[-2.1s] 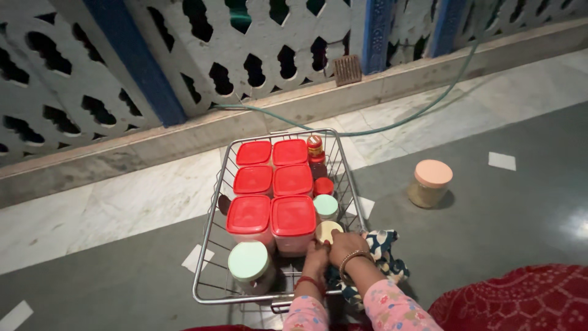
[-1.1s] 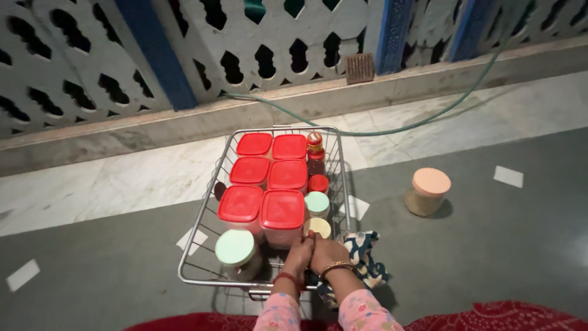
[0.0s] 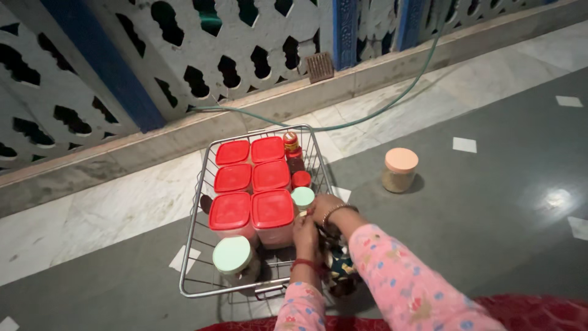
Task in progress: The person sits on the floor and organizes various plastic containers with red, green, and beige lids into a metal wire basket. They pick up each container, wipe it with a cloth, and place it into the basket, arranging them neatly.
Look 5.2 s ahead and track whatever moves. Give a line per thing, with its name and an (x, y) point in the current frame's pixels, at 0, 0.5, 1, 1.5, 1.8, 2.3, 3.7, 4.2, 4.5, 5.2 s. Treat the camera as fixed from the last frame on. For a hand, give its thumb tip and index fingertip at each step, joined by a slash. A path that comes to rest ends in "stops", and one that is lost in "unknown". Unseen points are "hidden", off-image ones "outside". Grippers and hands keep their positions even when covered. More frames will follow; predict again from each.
clear jar with peach lid: (399, 170) (399, 170) (399, 170) (399, 170) (399, 170) (400, 167) (386, 177) (378, 182) (372, 182) (353, 194)
dark floral cloth: (341, 260) (343, 236) (347, 232) (350, 219) (365, 207) (387, 199) (385, 214) (386, 223) (385, 230) (368, 252)
left hand: (309, 214)/(314, 213) (314, 185)/(316, 184) (330, 186)/(327, 188) (345, 188)/(332, 173) (365, 179)/(355, 177) (384, 175)/(377, 176) (374, 192)/(368, 185) (374, 200)/(368, 197) (371, 202)/(362, 196) (349, 202)/(337, 203)
right hand: (310, 218)/(310, 214) (314, 184)/(319, 183) (329, 189)/(327, 187) (341, 182)/(334, 176) (364, 175)/(360, 172) (390, 167)/(389, 161) (378, 184)/(387, 157) (373, 189)/(377, 162) (368, 193)/(366, 159) (347, 207)/(351, 170)

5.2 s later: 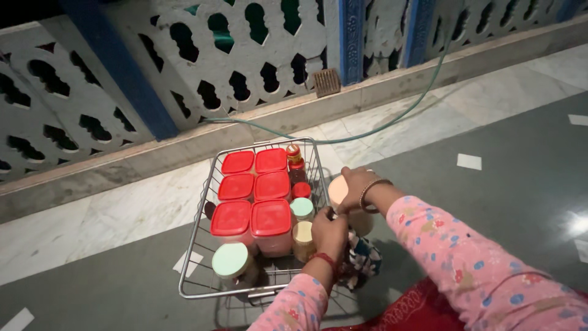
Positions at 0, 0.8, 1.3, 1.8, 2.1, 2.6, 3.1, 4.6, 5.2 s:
clear jar with peach lid: (350, 202) (330, 211) (318, 220) (313, 223) (313, 218) (316, 216) (315, 216) (316, 225) (314, 229)
dark floral cloth: (361, 259) (349, 266) (350, 271) (350, 269) (349, 262) (347, 273) (344, 265) (353, 264) (349, 266)
left hand: (344, 209)/(333, 210) (324, 228)/(326, 223) (289, 224)/(306, 217) (282, 214)/(305, 210) (284, 212)/(298, 206) (282, 216)/(314, 217) (273, 214)/(314, 215) (281, 217)/(315, 220) (285, 215)/(309, 215)
right hand: (341, 214)/(347, 178) (322, 225)/(328, 182) (316, 217)/(321, 186) (309, 217)/(313, 187) (308, 195)/(334, 193) (311, 198)/(319, 184) (312, 197)/(321, 183) (312, 205)/(320, 185) (313, 199)/(329, 193)

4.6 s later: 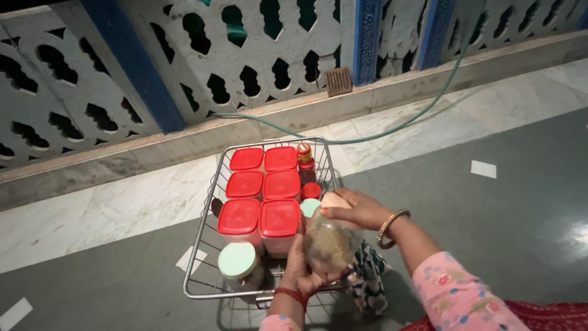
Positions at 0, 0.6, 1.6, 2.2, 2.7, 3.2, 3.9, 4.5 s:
clear jar with peach lid: (332, 235) (330, 240) (328, 242) (326, 242) (317, 242) (314, 248) (304, 248) (302, 249)
dark floral cloth: (368, 279) (364, 280) (363, 279) (363, 280) (358, 283) (356, 286) stops
left hand: (294, 223)/(329, 228) (298, 222)/(323, 223) (296, 223)/(319, 225) (293, 223)/(317, 224) (286, 226)/(313, 232) (283, 229)/(310, 233) (278, 228)/(305, 232) (276, 228)/(307, 234)
right hand: (329, 214)/(336, 192) (330, 208)/(345, 201) (337, 237)/(326, 198) (321, 223)/(332, 198) (315, 228)/(324, 191) (311, 241)/(313, 207) (314, 260)/(298, 208) (324, 260)/(288, 212)

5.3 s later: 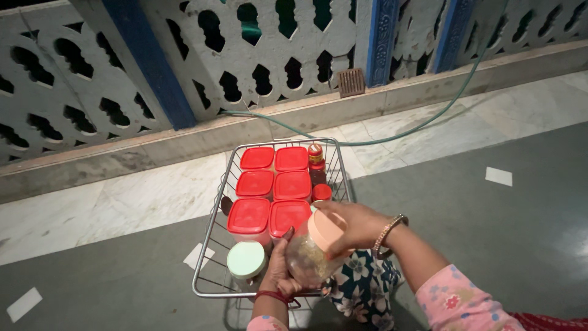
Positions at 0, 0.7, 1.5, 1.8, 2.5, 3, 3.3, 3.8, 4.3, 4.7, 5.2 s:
clear jar with peach lid: (317, 248) (318, 246) (318, 244) (316, 240) (287, 243) (261, 258) (267, 255) (277, 251) (283, 254) stops
dark floral cloth: (363, 288) (361, 289) (363, 288) (363, 284) (357, 295) (341, 296) (352, 287) (364, 281) stops
left hand: (288, 229)/(316, 236) (288, 229)/(315, 236) (290, 225)/(314, 229) (281, 231)/(316, 230) (316, 264)/(323, 264) (306, 275)/(283, 277) (302, 275)/(276, 268) (299, 274)/(293, 270) (301, 279)/(295, 274) (301, 279)/(296, 274) (297, 271)/(281, 266)
right hand: (326, 254)/(316, 203) (316, 245)/(321, 202) (321, 242)/(329, 202) (317, 230)/(326, 203) (305, 226)/(325, 202) (280, 248)/(309, 222) (280, 258)/(307, 230) (278, 270)/(313, 229) (283, 273)/(320, 229) (293, 275)/(311, 241) (292, 272)/(311, 241)

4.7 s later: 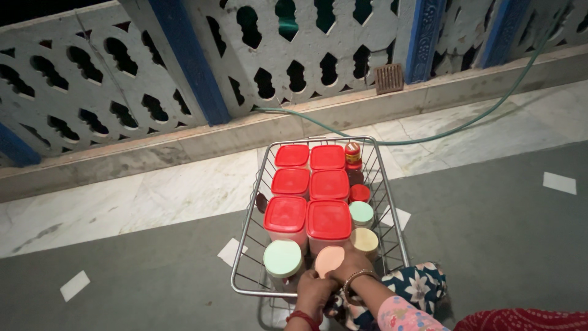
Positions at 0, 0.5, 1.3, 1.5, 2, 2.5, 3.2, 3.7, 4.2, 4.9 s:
dark floral cloth: (408, 289) (407, 288) (340, 294) (367, 284) (367, 268) (367, 268) (356, 271) (335, 280) (327, 283) (343, 271)
left hand: (336, 281)/(329, 276) (332, 273)/(315, 266) (282, 240)/(278, 236) (296, 236)/(295, 234) (297, 271)/(294, 279) (296, 286)/(290, 293) (282, 281)/(272, 283) (261, 270)/(250, 271) (250, 267)/(237, 267) (287, 272)/(280, 265)
right hand: (327, 277)/(346, 243) (326, 273)/(346, 243) (335, 282)/(338, 271) (369, 249)/(368, 238) (393, 243)/(399, 235) (393, 243)/(399, 237) (381, 257)/(385, 225) (363, 267)/(372, 239) (350, 267)/(350, 258) (363, 245)/(358, 232)

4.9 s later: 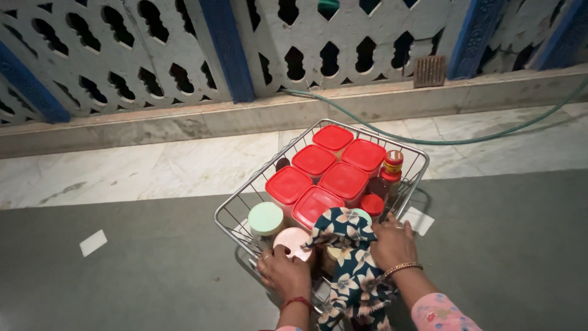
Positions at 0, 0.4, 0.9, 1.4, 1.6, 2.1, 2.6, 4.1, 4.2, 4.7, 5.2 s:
dark floral cloth: (352, 267) (348, 266) (324, 264) (311, 259) (310, 257) (392, 242) (385, 245) (353, 253) (349, 253) (339, 254) (329, 248)
metal wire basket: (324, 204) (326, 204) (331, 198) (330, 197) (327, 195) (318, 197) (326, 197) (315, 191) (314, 190) (314, 186) (307, 184)
left hand: (294, 259)/(287, 252) (289, 258)/(288, 252) (278, 241)/(272, 237) (283, 246)/(275, 235) (299, 254)/(292, 238) (317, 252)/(304, 219) (334, 259)/(340, 239) (317, 250)/(301, 231) (315, 249)/(299, 231) (296, 244)/(288, 228) (286, 239)/(276, 223)
right hand: (377, 244)/(372, 229) (367, 244)/(367, 233) (346, 248)/(351, 241) (329, 246)/(333, 240) (329, 243)/(331, 235) (416, 232)/(423, 246) (379, 222)/(393, 235) (346, 229)/(357, 214) (345, 229)/(356, 214) (332, 229)/(346, 220) (319, 226)/(332, 217)

